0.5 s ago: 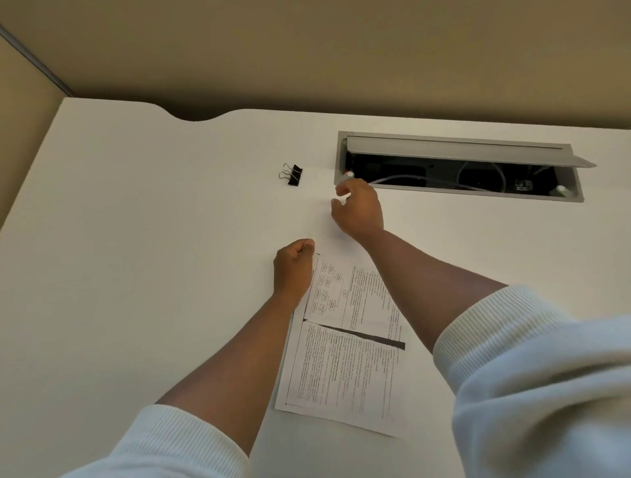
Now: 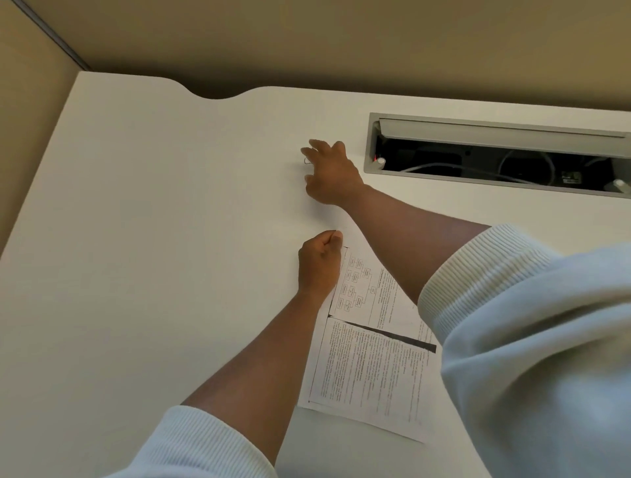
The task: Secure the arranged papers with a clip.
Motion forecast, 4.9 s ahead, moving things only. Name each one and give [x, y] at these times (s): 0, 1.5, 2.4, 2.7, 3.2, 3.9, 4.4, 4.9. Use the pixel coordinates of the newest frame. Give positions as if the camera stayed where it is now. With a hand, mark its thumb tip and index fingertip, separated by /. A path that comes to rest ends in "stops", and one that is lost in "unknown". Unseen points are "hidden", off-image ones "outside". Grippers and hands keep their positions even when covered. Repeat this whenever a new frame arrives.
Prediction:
black binder clip: hidden [355, 201] [363, 249] [363, 249] [368, 225] [368, 232] stops
left hand: [334, 233]/[337, 255] [337, 232]/[343, 246] [336, 233]/[337, 253] [336, 233]/[336, 253] [336, 232]/[338, 252] [346, 230]/[351, 229] [348, 230]/[344, 232] [352, 235]/[352, 229]
right hand: [313, 176]/[306, 146] [359, 187]/[361, 185] [361, 254]/[362, 232] [365, 253]/[365, 234] [374, 230]/[376, 209] [376, 235]/[374, 213] stops

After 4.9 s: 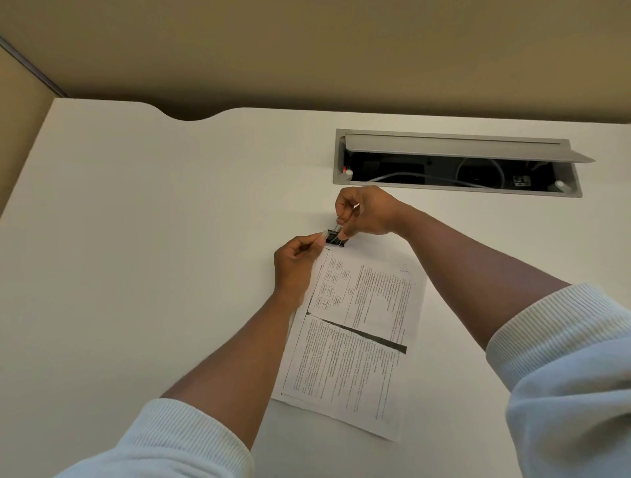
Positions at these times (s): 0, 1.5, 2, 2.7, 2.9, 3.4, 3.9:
black binder clip: [336, 238] [316, 233] [275, 218] [253, 161] [244, 143] [242, 128] [238, 132]
stack of printed papers: [354, 333] [349, 329] [345, 299] [318, 238] [302, 228] [283, 207] [274, 204]
left hand: [322, 242]/[322, 236] [323, 251]/[324, 252] [291, 237]/[295, 239] [277, 234]/[274, 220] [260, 221]/[259, 208] [242, 192]/[230, 178] [235, 191]/[231, 176]
right hand: [345, 239]/[344, 219] [367, 218]/[375, 228] [373, 272]/[369, 261] [357, 234]/[358, 216] [339, 218]/[340, 200] [330, 200]/[330, 189] [328, 205]/[322, 211]

